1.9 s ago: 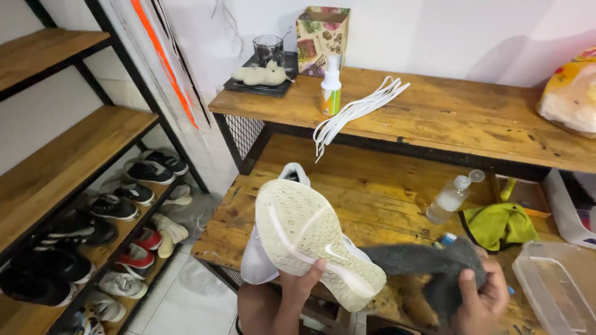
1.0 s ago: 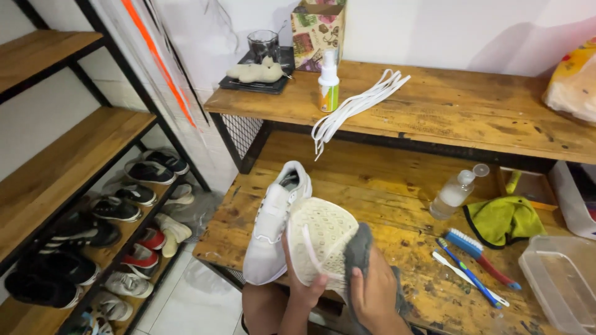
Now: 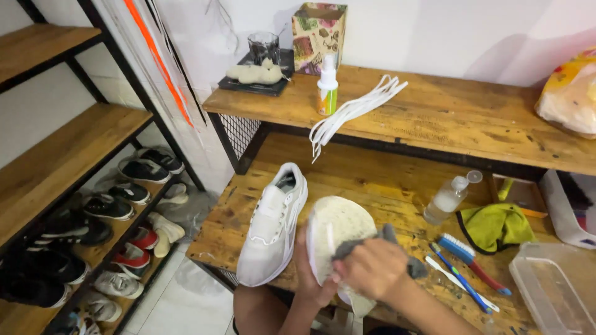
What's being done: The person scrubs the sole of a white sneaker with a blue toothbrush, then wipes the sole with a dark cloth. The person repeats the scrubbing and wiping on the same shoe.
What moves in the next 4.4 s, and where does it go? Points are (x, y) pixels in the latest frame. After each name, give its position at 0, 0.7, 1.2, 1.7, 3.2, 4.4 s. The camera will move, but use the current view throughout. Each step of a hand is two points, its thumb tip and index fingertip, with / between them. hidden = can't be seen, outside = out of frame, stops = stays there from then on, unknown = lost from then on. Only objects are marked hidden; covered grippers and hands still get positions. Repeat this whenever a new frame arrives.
white sneaker with cream sole: (337, 244) (342, 262) (334, 246) (342, 235) (347, 242) (342, 239)
dark gray cloth: (382, 251) (409, 252) (392, 249) (392, 253) (386, 270) (389, 263)
left hand: (335, 273)/(308, 221) (350, 269)/(314, 219) (334, 282)/(308, 218) (332, 281)/(315, 211) (332, 266)/(314, 212) (329, 245)/(305, 208)
right hand: (342, 261)/(355, 267) (324, 205)/(344, 227) (339, 240)/(350, 258) (338, 255)/(352, 269) (394, 246)/(378, 254) (372, 261)/(379, 263)

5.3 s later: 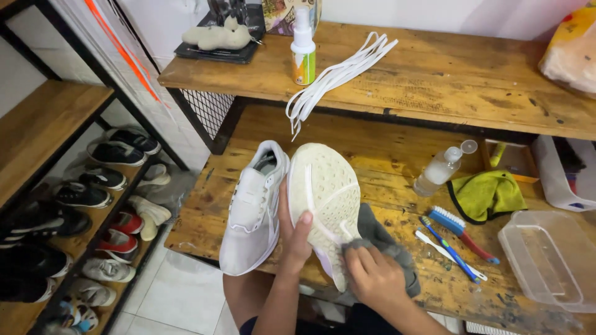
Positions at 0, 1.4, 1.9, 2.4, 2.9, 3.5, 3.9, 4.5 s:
white sneaker with cream sole: (323, 210) (357, 201) (344, 200) (316, 201) (326, 201) (337, 200) (318, 208) (384, 206)
dark gray cloth: (382, 247) (397, 270) (394, 262) (391, 254) (396, 244) (394, 242) (391, 251) (416, 259)
left hand: (308, 211)/(291, 174) (347, 203)/(333, 160) (333, 195)/(316, 154) (287, 185)/(282, 151) (305, 191)/(293, 156) (325, 198)/(317, 157) (293, 204)/(283, 162) (371, 200)/(363, 154)
right hand: (347, 257)/(352, 256) (347, 287)/(348, 284) (351, 277)/(351, 268) (389, 264)/(395, 258) (370, 264)/(370, 261) (371, 258)/(373, 257) (413, 221)/(412, 216) (456, 241)/(466, 238)

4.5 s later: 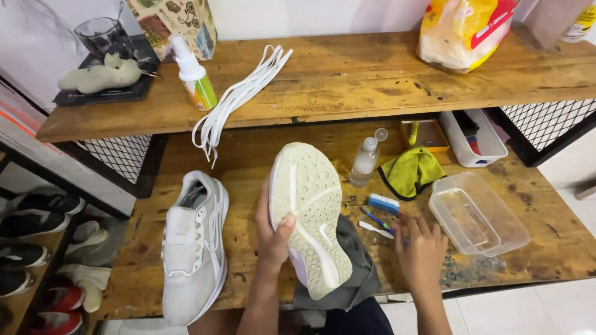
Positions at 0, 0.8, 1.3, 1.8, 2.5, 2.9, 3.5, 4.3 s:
white sneaker with cream sole: (308, 217) (305, 216) (306, 221) (305, 222) (305, 224) (300, 224) (303, 227) (302, 231)
blue toothbrush: (383, 224) (366, 241) (362, 245) (344, 246) (343, 245) (344, 252) (342, 245) (343, 243)
left hand: (293, 216)/(280, 171) (298, 225)/(284, 174) (311, 234)/(281, 182) (311, 238)/(280, 187) (311, 240)/(277, 190) (304, 240)/(271, 192) (307, 249)/(270, 196) (306, 252)/(269, 200)
right hand: (391, 226)/(398, 221) (372, 242)/(368, 238) (365, 258)/(373, 247) (345, 254)/(348, 258) (345, 253)/(349, 262) (345, 260)/(349, 270) (344, 253)/(346, 260) (343, 251)/(346, 259)

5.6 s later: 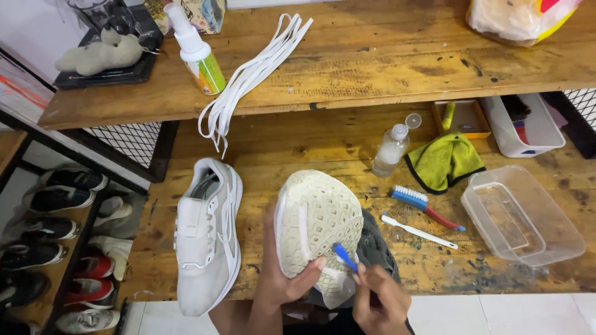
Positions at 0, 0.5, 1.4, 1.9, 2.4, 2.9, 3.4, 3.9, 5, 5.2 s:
white sneaker with cream sole: (319, 233) (320, 234) (317, 234) (316, 236) (322, 234) (314, 236) (316, 239) (306, 237) (309, 236) (312, 240)
blue toothbrush: (352, 264) (352, 262) (356, 268) (355, 269) (353, 257) (354, 261) (356, 260) (364, 269) (361, 256) (363, 264)
left hand: (323, 256)/(283, 197) (325, 259)/(282, 200) (323, 258)/(281, 199) (321, 257)/(280, 199) (325, 260)/(283, 202) (320, 258)/(280, 201) (321, 262)/(278, 203) (309, 255)/(268, 202) (312, 258)/(272, 199) (314, 260)/(275, 203)
right hand: (357, 268)/(360, 281) (356, 270)/(356, 274) (361, 273)/(363, 286) (358, 272)/(361, 280) (355, 269)/(359, 271) (359, 270)/(359, 270) (360, 269)/(362, 274) (371, 274)/(373, 284) (366, 262)/(370, 276) (367, 268)/(371, 279)

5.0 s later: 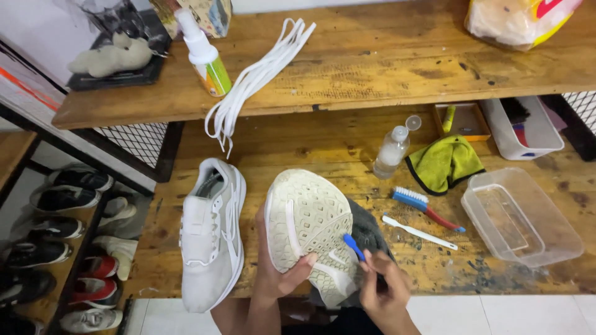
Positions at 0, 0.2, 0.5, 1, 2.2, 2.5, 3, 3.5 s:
white sneaker with cream sole: (310, 234) (313, 238) (311, 238) (305, 233) (328, 227) (328, 227) (327, 229) (317, 233)
blue toothbrush: (360, 255) (363, 264) (364, 263) (377, 252) (366, 242) (368, 241) (370, 241) (382, 240)
left hand: (313, 256)/(275, 198) (315, 258)/(278, 202) (313, 258)/(279, 202) (304, 250)/(265, 198) (330, 239)/(304, 179) (330, 238)/(302, 179) (331, 240)/(301, 184) (317, 244)/(280, 196)
right hand: (365, 261)/(369, 275) (367, 268)/(371, 278) (369, 269)/(369, 274) (383, 263)/(383, 264) (386, 205)/(396, 215) (390, 205)/(395, 213) (383, 209)/(389, 223) (390, 240)/(381, 234)

